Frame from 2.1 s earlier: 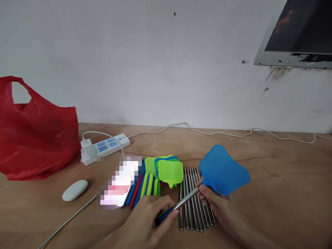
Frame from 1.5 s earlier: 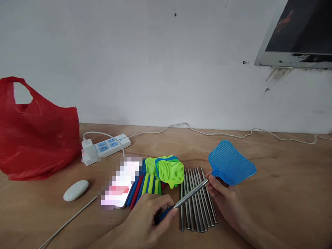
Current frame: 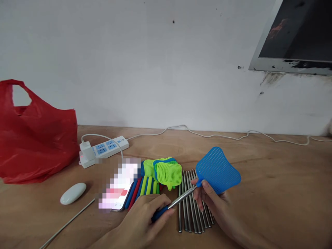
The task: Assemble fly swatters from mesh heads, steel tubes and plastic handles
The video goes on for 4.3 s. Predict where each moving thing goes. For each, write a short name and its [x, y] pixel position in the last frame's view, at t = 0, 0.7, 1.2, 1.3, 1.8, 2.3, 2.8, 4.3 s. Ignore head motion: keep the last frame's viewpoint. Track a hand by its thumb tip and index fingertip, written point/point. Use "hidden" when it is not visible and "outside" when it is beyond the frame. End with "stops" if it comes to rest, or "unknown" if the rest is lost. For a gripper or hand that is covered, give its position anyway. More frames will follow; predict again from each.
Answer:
blue mesh swatter head: [217, 170] [221, 172] [216, 171] [216, 173] [212, 162] [184, 177] [188, 171] [188, 171]
blue plastic handle: [160, 213] [159, 205] [160, 212] [159, 213] [157, 211] [157, 207] [156, 207] [171, 202]
steel telescopic tube: [183, 196] [184, 190] [183, 195] [183, 195] [181, 190] [180, 185] [178, 186] [197, 182]
left hand: [173, 209]/[171, 216] [167, 204]/[167, 210] [172, 208]/[170, 215] [171, 209]/[169, 219] [169, 207]/[167, 214] [168, 201]/[166, 212] [169, 202]/[167, 210] [157, 207]/[150, 233]
right hand: [202, 181]/[193, 186] [205, 179]/[195, 182] [204, 177]/[192, 181] [205, 176]/[198, 185] [207, 164]/[216, 176] [191, 181]/[190, 183] [195, 187]/[185, 182] [203, 173]/[198, 180]

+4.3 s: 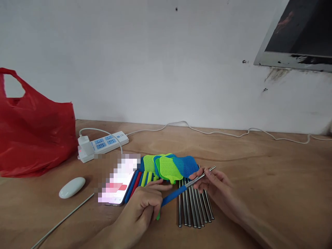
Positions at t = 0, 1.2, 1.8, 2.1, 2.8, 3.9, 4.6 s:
blue plastic handle: [171, 197] [165, 201] [160, 203] [163, 203] [163, 201] [162, 197] [162, 197]
steel telescopic tube: [198, 178] [208, 183] [212, 189] [211, 189] [221, 193] [209, 195] [209, 195]
left hand: [157, 202]/[150, 228] [154, 204]/[144, 226] [162, 205]/[168, 212] [164, 204]/[166, 210] [164, 202]/[169, 209] [146, 207]/[152, 223] [151, 203]/[151, 222]
right hand: [204, 169]/[198, 177] [216, 163]/[212, 173] [213, 162]/[208, 172] [213, 163]/[209, 173] [206, 162]/[201, 162] [196, 184]/[190, 184] [186, 208]/[177, 199]

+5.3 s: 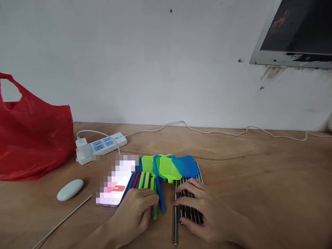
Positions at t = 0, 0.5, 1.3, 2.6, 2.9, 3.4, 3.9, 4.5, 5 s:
steel telescopic tube: [176, 212] [177, 214] [182, 213] [176, 217] [178, 216] [214, 183] [184, 183] [185, 185] [187, 185]
left hand: [150, 203]/[152, 220] [151, 193]/[156, 205] [149, 192]/[164, 183] [148, 191]/[158, 189] [149, 187]/[157, 184] [152, 191]/[161, 187] [167, 201]/[164, 206] [163, 197]/[158, 212] [166, 198]/[160, 213]
right hand: [183, 222]/[173, 208] [183, 229]/[172, 223] [181, 241]/[180, 234] [172, 247]/[170, 238] [172, 242]/[170, 243] [224, 183]/[208, 186] [199, 175]/[194, 176] [197, 177]/[192, 179] [203, 173]/[197, 180]

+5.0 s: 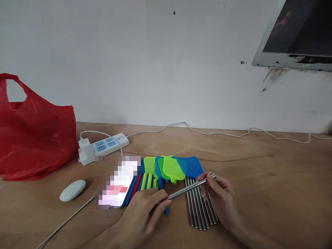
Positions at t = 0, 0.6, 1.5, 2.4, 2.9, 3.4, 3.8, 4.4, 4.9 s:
steel telescopic tube: [190, 187] [189, 186] [181, 200] [188, 202] [188, 208] [192, 203] [189, 192] [188, 197] [186, 201]
left hand: [169, 200]/[164, 216] [165, 195]/[160, 211] [166, 200]/[157, 219] [170, 204]/[161, 221] [171, 207]/[161, 224] [163, 207]/[159, 219] [152, 196]/[155, 208] [163, 192]/[157, 205] [163, 194]/[159, 208]
right hand: [207, 175]/[201, 182] [207, 176]/[200, 181] [194, 202]/[194, 205] [204, 203]/[206, 212] [198, 210]/[203, 219] [213, 205]/[215, 210] [215, 195]/[213, 202] [205, 200]/[209, 211] [204, 207]/[206, 218]

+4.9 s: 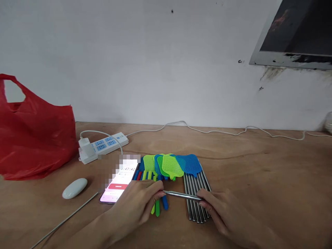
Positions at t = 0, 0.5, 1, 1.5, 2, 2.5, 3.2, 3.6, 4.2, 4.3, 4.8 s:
blue plastic handle: [164, 197] [164, 197] [164, 197] [167, 192] [173, 195] [176, 197] [173, 199] [175, 198] [174, 197] [173, 196] [159, 189]
steel telescopic tube: [184, 196] [201, 162] [200, 165] [201, 166] [204, 167] [198, 172] [204, 173] [200, 178] [196, 178] [197, 176] [182, 161]
left hand: [162, 190]/[158, 203] [166, 189]/[160, 185] [174, 208]/[161, 177] [170, 215]/[167, 178] [169, 208]/[175, 191] [172, 210]/[179, 195] [171, 206]/[181, 195] [172, 205]/[182, 194] [172, 204]/[182, 194] [171, 201]/[180, 190] [164, 185]/[168, 180]
right hand: [201, 201]/[203, 212] [201, 161]/[197, 171] [200, 165]/[195, 173] [200, 165]/[196, 173] [204, 164]/[197, 168] [199, 170]/[199, 168] [200, 174]/[202, 171] [204, 170]/[196, 171] [204, 170]/[197, 174] [214, 164]/[199, 170] [194, 176]/[190, 163]

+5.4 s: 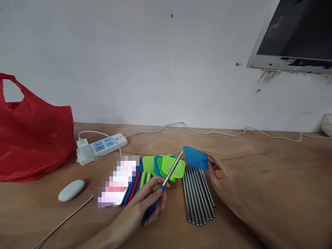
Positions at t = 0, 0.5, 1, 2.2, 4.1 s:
blue mesh swatter head: [196, 158] [199, 156] [210, 158] [206, 164] [203, 139]
blue plastic handle: [152, 205] [155, 203] [151, 196] [152, 198] [215, 206]
steel telescopic tube: [173, 169] [178, 182] [175, 181] [174, 184] [209, 176]
left hand: [165, 187]/[167, 191] [168, 191]/[168, 204] [163, 191]/[164, 195] [163, 193]/[165, 194] unknown
right hand: [208, 163]/[204, 155] [205, 162]/[205, 162] [203, 166]/[206, 169] [198, 174]/[199, 179] [206, 163]/[204, 168]

